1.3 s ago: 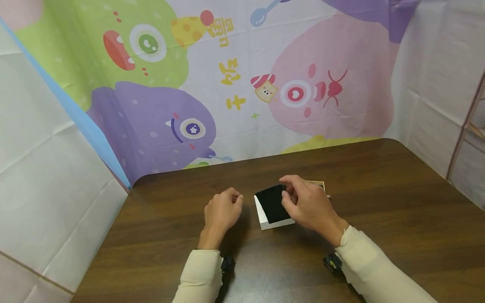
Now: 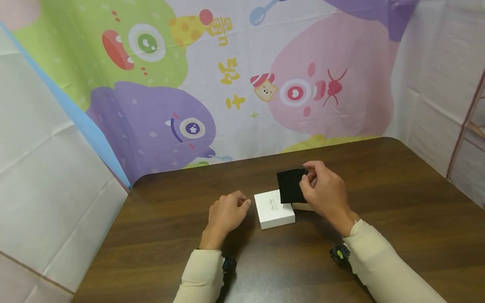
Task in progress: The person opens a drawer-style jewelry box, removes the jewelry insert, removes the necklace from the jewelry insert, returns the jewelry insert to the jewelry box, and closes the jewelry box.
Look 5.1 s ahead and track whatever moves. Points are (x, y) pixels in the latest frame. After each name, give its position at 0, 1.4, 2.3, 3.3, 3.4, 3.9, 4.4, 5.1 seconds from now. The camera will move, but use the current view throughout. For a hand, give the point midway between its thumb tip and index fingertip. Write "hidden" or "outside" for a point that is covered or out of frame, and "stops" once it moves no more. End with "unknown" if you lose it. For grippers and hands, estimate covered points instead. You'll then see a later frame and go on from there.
black jewelry insert: (293, 186) (306, 184) (310, 186) (307, 188) stops
right hand: (300, 170) (314, 167) (317, 169) (315, 173) (315, 173) (314, 175) stops

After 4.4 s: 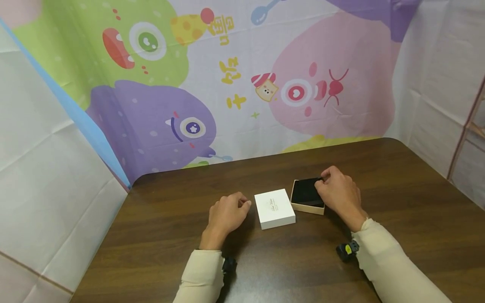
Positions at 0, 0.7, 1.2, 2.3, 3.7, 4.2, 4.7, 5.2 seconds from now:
right hand: (316, 177) (316, 178) (315, 180) (315, 185) (318, 185) (317, 186) stops

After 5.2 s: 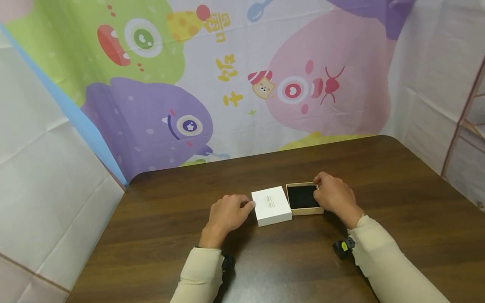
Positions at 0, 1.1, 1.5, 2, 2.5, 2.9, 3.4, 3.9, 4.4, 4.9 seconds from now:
black jewelry insert: (302, 197) (299, 199) (299, 199) (298, 199) (297, 199) (296, 199) stops
tan cardboard jewelry box drawer: (304, 199) (301, 201) (300, 201) (300, 201) (299, 201) (297, 202) stops
right hand: (310, 185) (305, 186) (304, 186) (303, 186) (301, 187) (298, 187) (296, 188) (295, 188) stops

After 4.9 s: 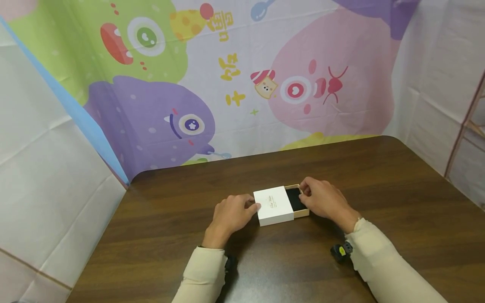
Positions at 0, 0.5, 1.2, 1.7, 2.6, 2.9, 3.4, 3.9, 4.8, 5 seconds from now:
right hand: (295, 190) (294, 191) (290, 193) (289, 193) (288, 195) stops

